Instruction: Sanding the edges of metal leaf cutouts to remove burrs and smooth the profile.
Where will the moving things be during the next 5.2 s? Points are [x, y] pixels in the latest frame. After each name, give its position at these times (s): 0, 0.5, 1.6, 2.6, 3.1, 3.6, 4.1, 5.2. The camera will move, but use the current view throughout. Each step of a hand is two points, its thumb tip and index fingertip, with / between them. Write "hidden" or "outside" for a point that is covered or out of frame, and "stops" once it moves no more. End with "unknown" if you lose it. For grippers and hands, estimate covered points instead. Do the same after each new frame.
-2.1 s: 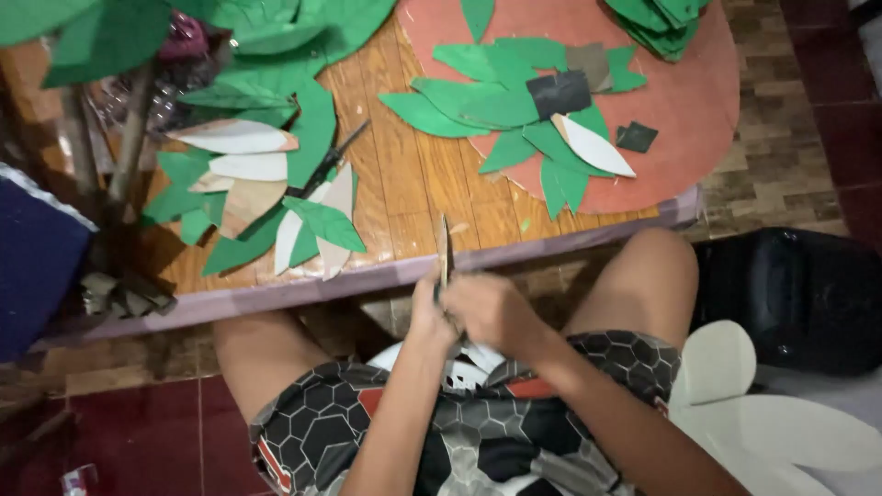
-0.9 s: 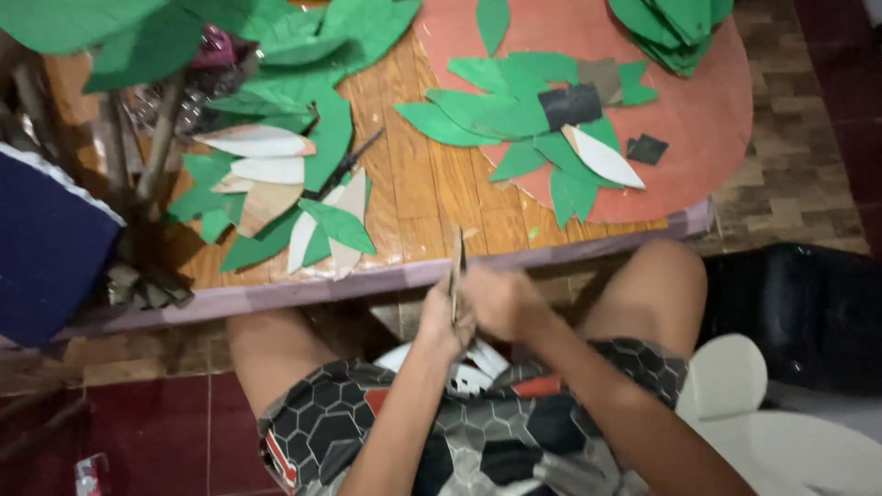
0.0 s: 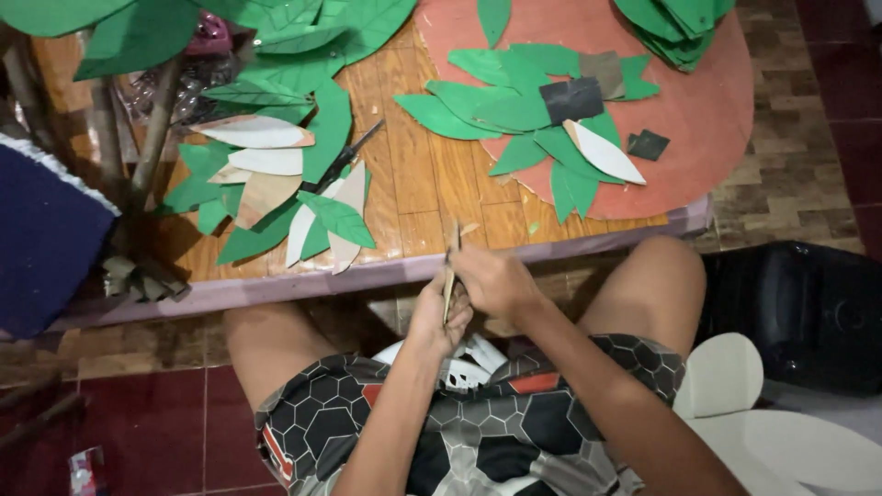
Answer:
small folded black sandpaper piece: [449, 258] [448, 264] [453, 243] [458, 228] [450, 237] [454, 230] [454, 224] [453, 253]
right hand: [457, 268]/[448, 269] [453, 274]/[446, 271] [462, 254]/[454, 248] [460, 232]/[456, 229] [456, 244]/[452, 236] [463, 234]/[459, 233] [463, 228]/[462, 233] [467, 266]/[458, 267]

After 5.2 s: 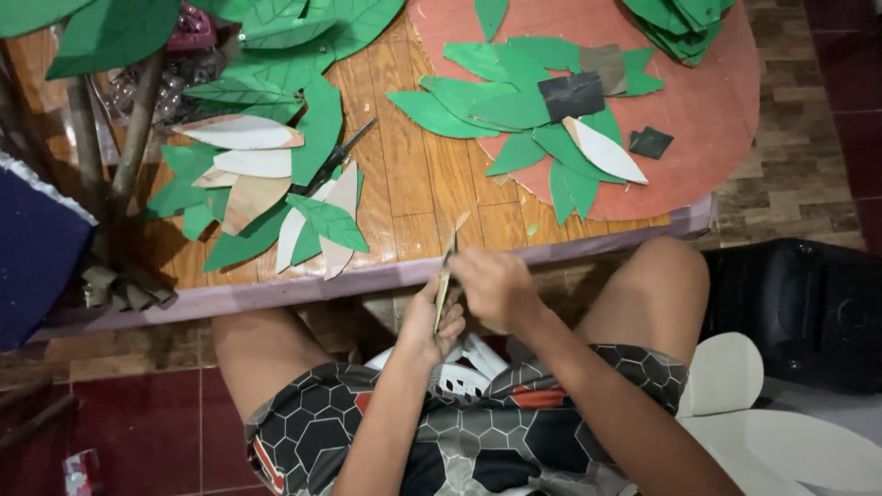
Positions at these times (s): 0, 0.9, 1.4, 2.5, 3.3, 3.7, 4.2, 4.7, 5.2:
green leaf cutout with brown back: [445, 281] [444, 283] [440, 281] [460, 285] [478, 264] [494, 272] [496, 276] [493, 273] [482, 265]
small folded black sandpaper piece: [449, 258] [453, 242] [442, 269] [471, 228] [506, 224] stops
left hand: [439, 268]/[446, 292] [442, 271]/[446, 295] [445, 277]/[441, 300] [452, 272]/[499, 280] [471, 273]/[479, 275] [473, 287]/[476, 277] [454, 270]/[462, 272] [474, 285]/[481, 280] [456, 267]/[471, 269]
right hand: [464, 272]/[455, 272] [462, 253]/[447, 248] [451, 282]/[434, 275] [481, 232]/[475, 237] [482, 222]/[488, 228] [491, 227]/[497, 232] [489, 226]/[495, 235] [489, 221]/[493, 230] [491, 222]/[491, 228]

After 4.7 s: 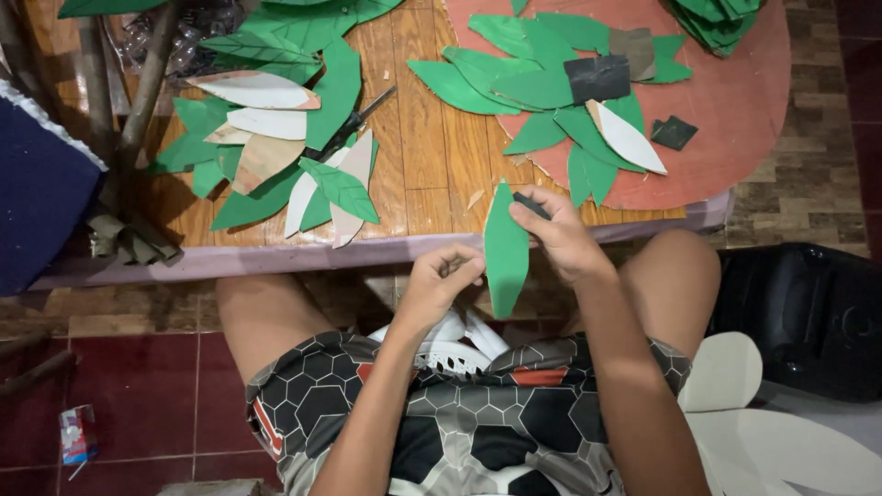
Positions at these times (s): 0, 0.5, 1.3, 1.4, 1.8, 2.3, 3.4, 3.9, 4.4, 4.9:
green leaf cutout with brown back: [504, 251] [493, 243] [456, 245] [454, 246] [455, 256] [447, 250] [446, 252] [442, 252] [440, 249] [442, 245]
small folded black sandpaper piece: [531, 207] [527, 205] [497, 215] [491, 222] [472, 235] [460, 226] [450, 210] [445, 228] [446, 215] [451, 201]
left hand: [484, 262]/[491, 258] [466, 243]/[480, 246] [462, 242]/[462, 257] [457, 237]/[462, 256] [448, 244]/[463, 256] [439, 249]/[447, 268] [438, 250]/[446, 274] [439, 250]/[441, 278] [435, 246]/[439, 274] [437, 248]/[439, 269]
right hand: [505, 197]/[508, 207] [505, 199]/[505, 206] [484, 219]/[485, 206] [480, 229]/[478, 217] [472, 247]/[462, 227] [476, 236]/[466, 228] [465, 215]/[444, 206] [464, 236]/[440, 229] [468, 225]/[444, 213] [462, 208]/[445, 202]

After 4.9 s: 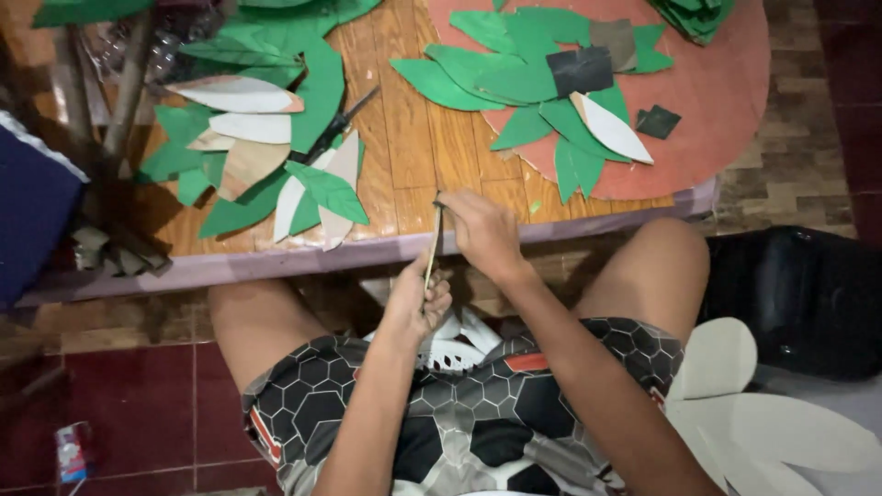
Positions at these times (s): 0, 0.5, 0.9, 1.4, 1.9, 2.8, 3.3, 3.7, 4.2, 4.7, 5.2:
small folded black sandpaper piece: [440, 201] [479, 211] [480, 196] [447, 205] [441, 202] [457, 201] [448, 237] [441, 240] [444, 235] [448, 250] [450, 271]
right hand: [451, 207]/[434, 202] [493, 197]/[480, 191] [483, 200]/[481, 173] [451, 215]/[445, 201] [450, 222]/[440, 198] [476, 211]/[445, 195] [448, 246]/[427, 235] [454, 248]/[426, 241] [440, 243]/[420, 235] [451, 259]/[430, 247] [457, 286]/[433, 278]

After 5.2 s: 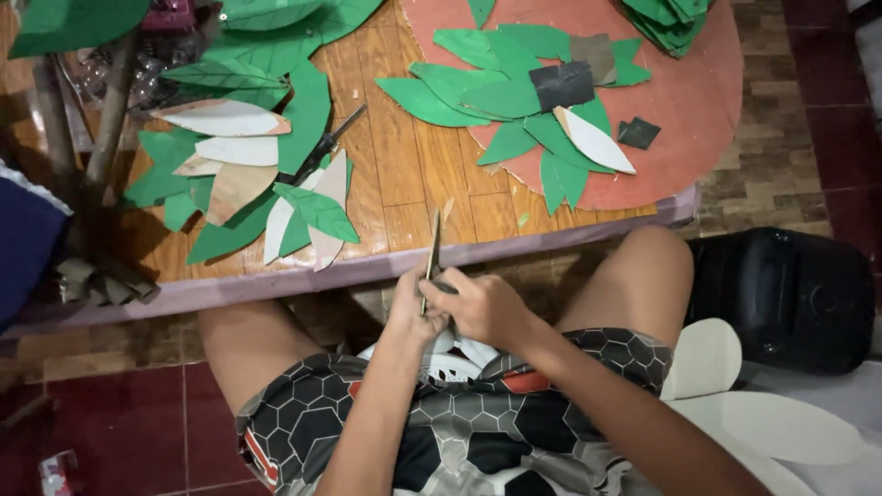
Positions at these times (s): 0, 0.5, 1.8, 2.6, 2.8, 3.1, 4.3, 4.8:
green leaf cutout with brown back: [431, 262] [433, 262] [439, 263] [446, 261] [444, 257] [445, 256] [450, 238] [452, 242]
small folded black sandpaper piece: [440, 285] [443, 250] [441, 248] [456, 260] [451, 277] [456, 263] [458, 264] [464, 247]
left hand: [430, 261]/[431, 280] [431, 257]/[437, 273] [433, 257]/[446, 278] [440, 259]/[454, 277] [436, 263]/[444, 277] [440, 257]/[450, 272] [445, 236]/[457, 246] [446, 237]/[462, 242]
right hand: [447, 299]/[424, 292] [459, 265]/[431, 254] [464, 259]/[437, 247] [454, 285]/[441, 260] [455, 304]/[435, 286] [464, 287]/[441, 271] [470, 282]/[458, 277] [474, 259]/[456, 252]

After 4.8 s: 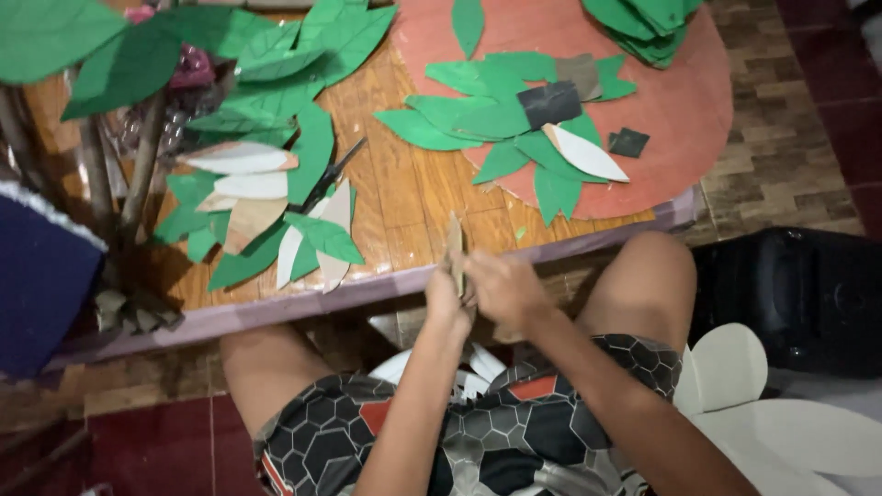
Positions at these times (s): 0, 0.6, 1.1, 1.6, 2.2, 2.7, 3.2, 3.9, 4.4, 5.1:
green leaf cutout with brown back: [456, 259] [452, 260] [438, 256] [423, 258] [425, 262] [420, 259] [431, 259] [420, 251] [435, 263] [435, 257]
small folded black sandpaper piece: [464, 262] [459, 288] [479, 260] [499, 234] [484, 243] [480, 250] [485, 236] [482, 245] [486, 239] [485, 235]
left hand: [450, 254]/[466, 258] [448, 258]/[457, 264] [426, 255]/[441, 261] [463, 256]/[441, 248] [466, 254]/[448, 240] [456, 244]/[436, 234] [464, 246]/[448, 241] [454, 233]/[425, 231] [475, 253]/[455, 249] [470, 246]/[440, 238]
right hand: [474, 272]/[458, 267] [473, 306]/[453, 299] [509, 285]/[497, 284] [502, 244]/[494, 228] [484, 253]/[472, 229] [483, 266]/[472, 230] [492, 255]/[485, 216] [481, 264]/[474, 228] [490, 264]/[488, 225] [490, 259]/[487, 220]

